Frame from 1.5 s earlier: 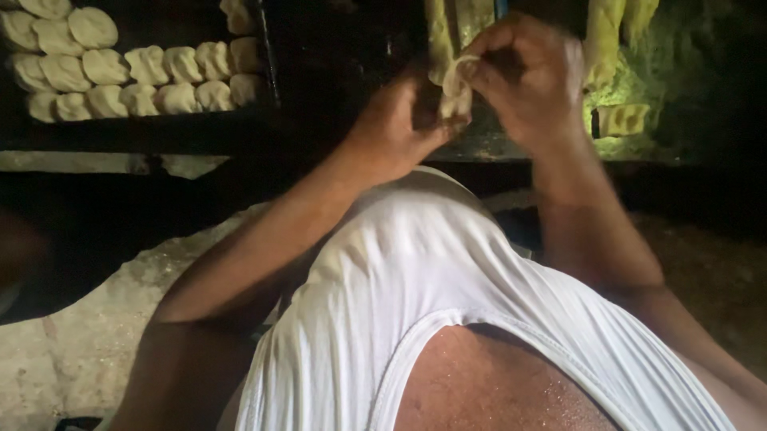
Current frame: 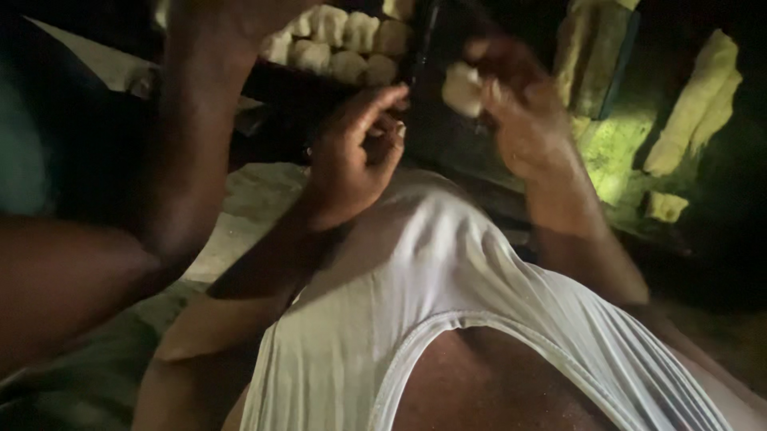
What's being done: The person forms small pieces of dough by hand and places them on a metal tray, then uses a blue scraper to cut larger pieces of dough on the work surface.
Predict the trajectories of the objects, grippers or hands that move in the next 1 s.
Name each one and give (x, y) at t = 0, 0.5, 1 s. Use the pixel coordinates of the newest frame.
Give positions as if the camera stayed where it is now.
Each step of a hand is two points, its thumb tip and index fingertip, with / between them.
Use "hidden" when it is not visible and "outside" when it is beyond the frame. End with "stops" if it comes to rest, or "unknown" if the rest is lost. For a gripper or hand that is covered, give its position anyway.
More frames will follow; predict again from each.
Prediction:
left hand: (399, 127)/(398, 89) (351, 4)/outside outside
right hand: (485, 92)/(489, 55) (478, 51)/(475, 35) (547, 145)/(541, 138)

